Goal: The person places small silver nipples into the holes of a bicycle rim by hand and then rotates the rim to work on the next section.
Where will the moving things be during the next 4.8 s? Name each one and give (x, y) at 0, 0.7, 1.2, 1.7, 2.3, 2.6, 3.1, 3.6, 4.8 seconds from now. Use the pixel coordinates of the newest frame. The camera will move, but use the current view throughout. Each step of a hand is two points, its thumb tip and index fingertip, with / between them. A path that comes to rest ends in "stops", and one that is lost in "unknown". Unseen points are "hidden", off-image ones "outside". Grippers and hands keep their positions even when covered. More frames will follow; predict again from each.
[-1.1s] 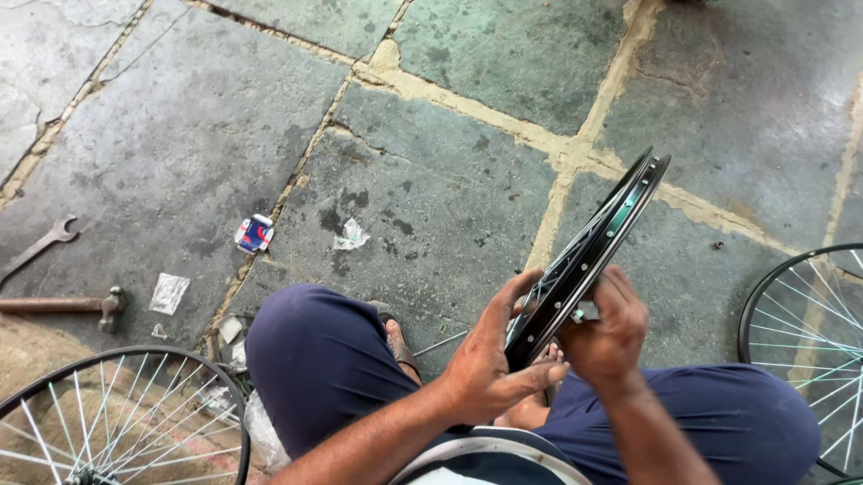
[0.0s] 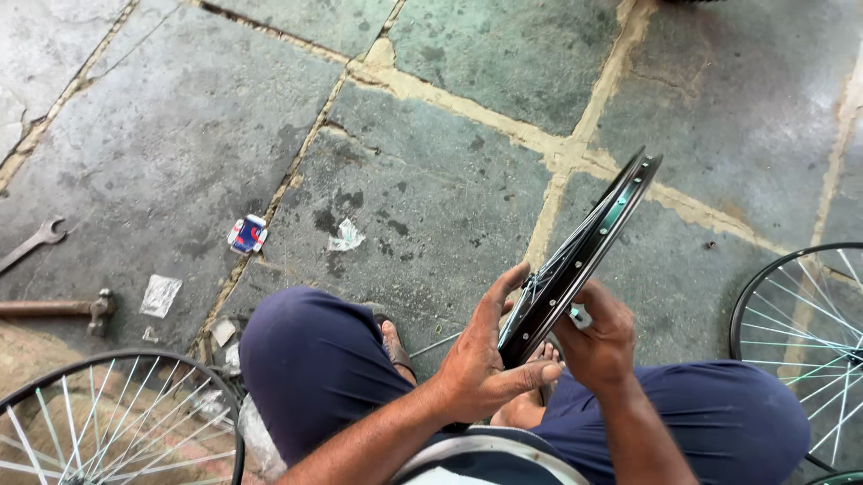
black spoked bicycle rim: (573, 264) (572, 266) (565, 274) (561, 275) (563, 273) (565, 275) (570, 272) (572, 273) (585, 278)
left hand: (552, 376)/(514, 267) (554, 378)/(518, 270) (585, 328)/(554, 221) (532, 362)/(530, 265) (554, 371)/(517, 264) (554, 375)/(508, 264) (551, 377)/(503, 263) (554, 378)/(505, 264) (563, 389)/(525, 275)
right hand: (546, 310)/(555, 296) (524, 295)/(571, 307) (572, 321)/(559, 295) (568, 303)/(566, 282) (565, 311)/(571, 301) (537, 331)/(524, 288) (572, 322)/(568, 312) (558, 318)/(547, 283) (540, 292)/(567, 308)

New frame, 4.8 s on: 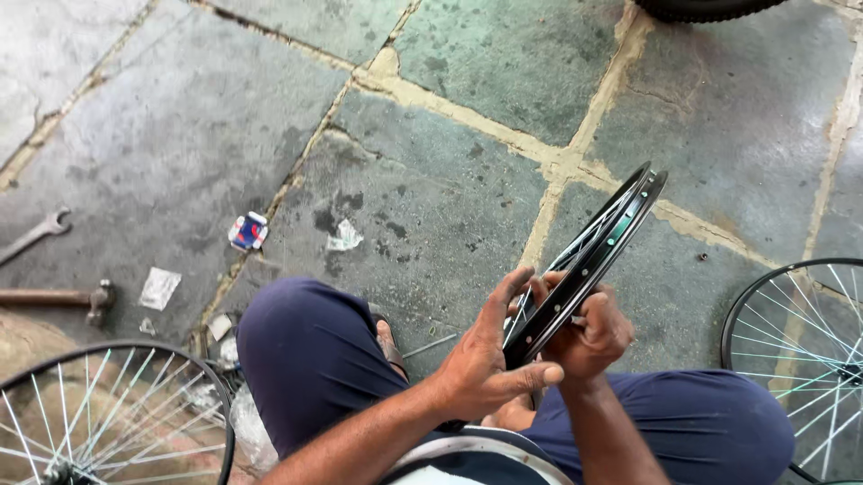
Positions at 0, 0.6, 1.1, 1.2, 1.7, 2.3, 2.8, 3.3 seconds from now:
black spoked bicycle rim: (577, 272) (571, 267) (568, 271) (567, 271) (563, 272) (568, 265) (572, 267) (555, 267)
left hand: (554, 376)/(519, 268) (552, 372)/(513, 268) (548, 373)/(513, 274) (546, 370)/(507, 271) (583, 330)/(565, 224) (535, 360)/(515, 265) (549, 371)/(520, 267) (543, 357)/(514, 268)
right hand: (534, 288)/(560, 303) (542, 296)/(571, 285) (520, 301)/(518, 273) (549, 330)/(533, 291) (578, 322)/(559, 286) (578, 290)/(553, 278) (549, 308)/(553, 293) (559, 282)/(564, 287)

